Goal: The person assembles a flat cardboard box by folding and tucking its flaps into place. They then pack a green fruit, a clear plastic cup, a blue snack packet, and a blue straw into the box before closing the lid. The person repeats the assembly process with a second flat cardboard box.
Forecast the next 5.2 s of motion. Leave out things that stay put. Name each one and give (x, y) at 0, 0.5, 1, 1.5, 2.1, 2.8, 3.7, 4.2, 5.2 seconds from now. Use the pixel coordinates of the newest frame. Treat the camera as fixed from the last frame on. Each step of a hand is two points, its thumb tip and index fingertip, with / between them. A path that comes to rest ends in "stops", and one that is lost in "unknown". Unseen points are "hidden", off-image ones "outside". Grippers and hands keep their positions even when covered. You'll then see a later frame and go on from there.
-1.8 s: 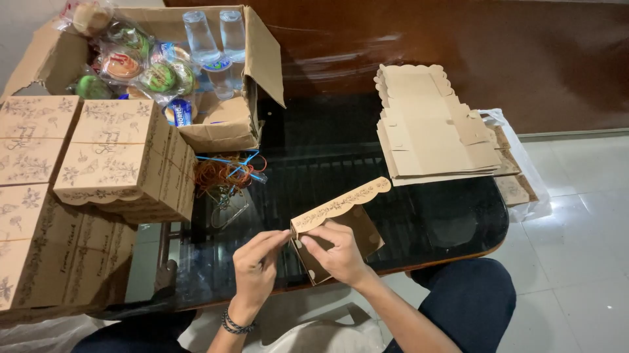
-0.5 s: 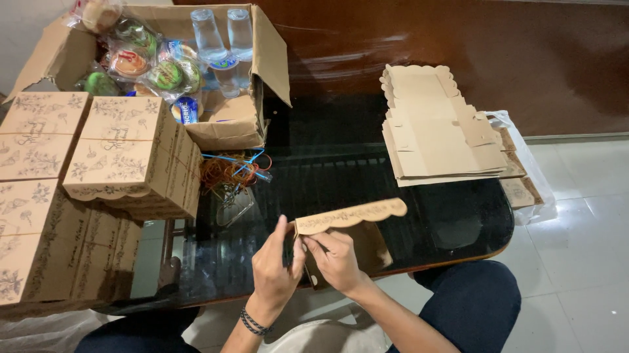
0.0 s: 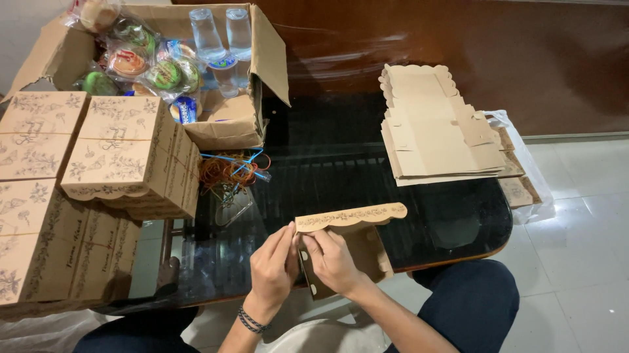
folded cardboard snack box with scalloped lid: (349, 247) (293, 256) (286, 252) (289, 261) (300, 242) (293, 233) (295, 227) (291, 229) (285, 222)
left hand: (295, 240)/(292, 225) (241, 222)/(241, 216) (232, 218)/(230, 212) (230, 216)/(230, 217) (310, 249)/(306, 244) (312, 233)/(315, 245) (319, 227)/(321, 223) (324, 228)/(327, 223) (315, 226)/(318, 220)
right hand: (305, 239)/(298, 232) (323, 274)/(309, 262) (328, 222)/(330, 217) (327, 226)/(326, 223) (330, 235)/(339, 230) (334, 230)/(325, 218) (333, 222)/(328, 219) stops

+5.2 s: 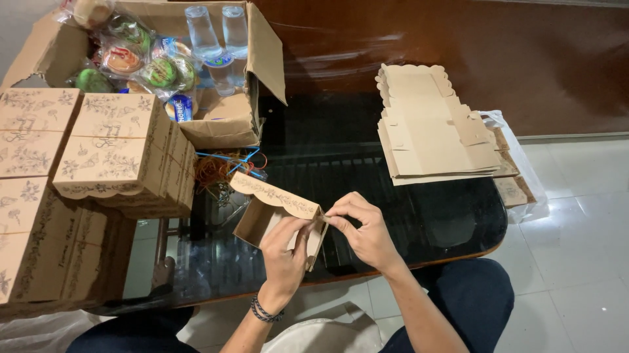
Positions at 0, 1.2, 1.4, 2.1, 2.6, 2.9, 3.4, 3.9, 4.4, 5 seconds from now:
right hand: (326, 218)/(324, 218) (327, 216)/(325, 216) (326, 217)/(325, 216) (325, 220)/(321, 218) (326, 219)/(323, 217) (323, 223)/(320, 218) (320, 224)/(316, 213) (324, 219)/(323, 225) (324, 221)/(325, 225) (321, 217)/(316, 205)

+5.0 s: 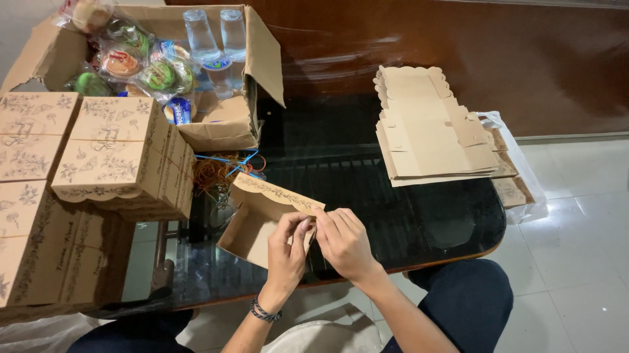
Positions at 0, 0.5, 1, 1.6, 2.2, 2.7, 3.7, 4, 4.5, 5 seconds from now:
folded cardboard snack box with scalloped lid: (272, 223) (290, 220) (311, 231) (306, 232) (306, 242) (324, 219) (325, 211) stops
left hand: (305, 222)/(311, 219) (272, 220)/(272, 210) (270, 220)/(266, 190) (272, 217)/(266, 210) (274, 227)/(265, 215) (288, 222)/(276, 208) (223, 107)/(208, 98) (195, 100)/(187, 89) (192, 97)/(185, 87) (223, 91)/(189, 70)
right hand: (319, 219)/(314, 207) (330, 212)/(326, 209) (354, 205)/(349, 197) (341, 218)/(344, 204) (340, 225)/(340, 207) (361, 207)/(365, 189) (378, 190)/(371, 191) stops

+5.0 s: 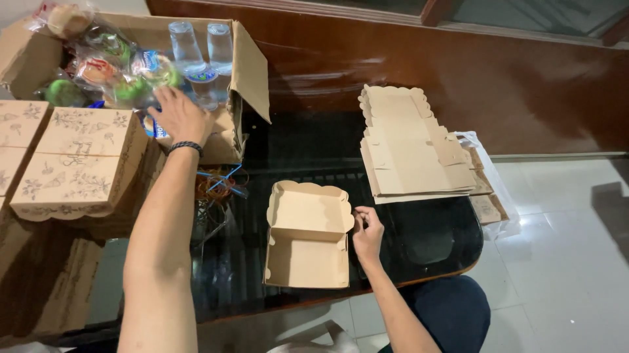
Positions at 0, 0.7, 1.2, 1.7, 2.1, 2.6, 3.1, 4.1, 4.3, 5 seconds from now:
round green item in clear wrapper: (169, 80) (253, 204) (299, 246) (302, 251) (293, 250) (311, 251) (284, 264) (290, 254) stops
left hand: (205, 107)/(170, 85) (237, 252)/(229, 214) (271, 303)/(281, 255) (282, 306)/(294, 264) (285, 307)/(296, 268) (292, 297)/(266, 243) (278, 286)/(255, 248) (281, 292)/(263, 247) (281, 291)/(271, 249) (251, 284)/(240, 236)
right hand: (359, 215)/(354, 211) (368, 217)/(360, 215) (318, 262)/(325, 233) (293, 281)/(306, 232) (298, 270)/(297, 248) (327, 264)/(323, 247) (297, 270)/(293, 260) (279, 286)/(287, 261) (282, 286)/(284, 262) (362, 230)/(360, 217)

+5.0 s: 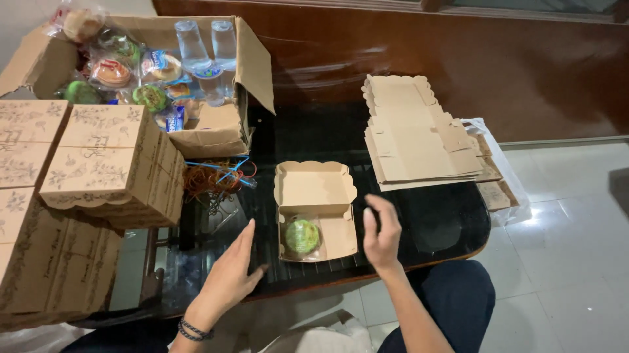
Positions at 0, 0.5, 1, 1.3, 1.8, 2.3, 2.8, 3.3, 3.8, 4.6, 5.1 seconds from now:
clear plastic water cup: (192, 45) (192, 45) (192, 45) (192, 45) (192, 45) (192, 45) (189, 67) (229, 54) (305, 228) (324, 238) (358, 222)
left hand: (264, 267)/(252, 221) (283, 268)/(303, 245) (279, 257)/(303, 220) (228, 134)/(227, 113) (222, 111)/(212, 72) (202, 53)/(173, 15) (185, 73)/(176, 47) (231, 72)/(207, 51) (304, 252)/(297, 246) (327, 264)/(318, 262) (289, 274)/(298, 227)
right hand: (369, 211)/(367, 199) (343, 224)/(351, 204) (376, 201)/(364, 196) (366, 198)/(359, 196) (356, 201)/(356, 199) (355, 222)/(356, 219) (356, 236)/(360, 233) (363, 229)/(363, 226) (374, 217)/(370, 216) (326, 237)/(322, 213) (364, 208)/(370, 194)

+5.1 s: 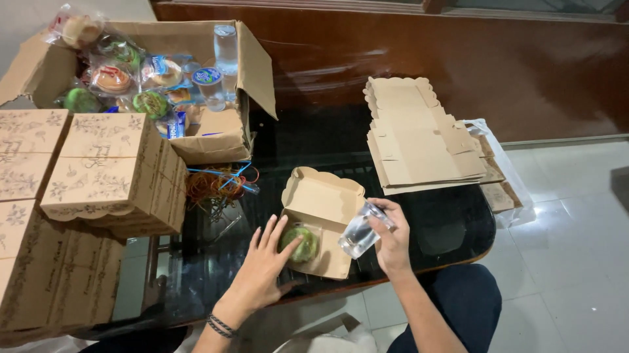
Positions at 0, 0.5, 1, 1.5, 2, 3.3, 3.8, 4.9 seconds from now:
folded cardboard snack box with scalloped lid: (320, 222) (324, 211) (327, 211) stops
round green item in clear wrapper: (300, 244) (312, 237) stops
clear plastic water cup: (364, 231) (358, 229) (339, 227) (341, 239) (343, 235) stops
blue snack packet: (174, 126) (174, 126) (174, 126) (174, 126) (174, 126) (176, 115) (181, 112) (260, 152)
left hand: (293, 284)/(302, 237) (306, 261)/(300, 241) (314, 263)/(306, 244) (318, 265)/(307, 249) (313, 270)/(325, 250) (214, 121)/(195, 111) (194, 117)/(191, 126) (259, 183)/(256, 162)
right hand: (369, 218)/(375, 203) (350, 228)/(364, 207) (332, 230)/(337, 218) (340, 222)/(345, 214) (333, 238)/(337, 227) (380, 200)/(371, 208) stops

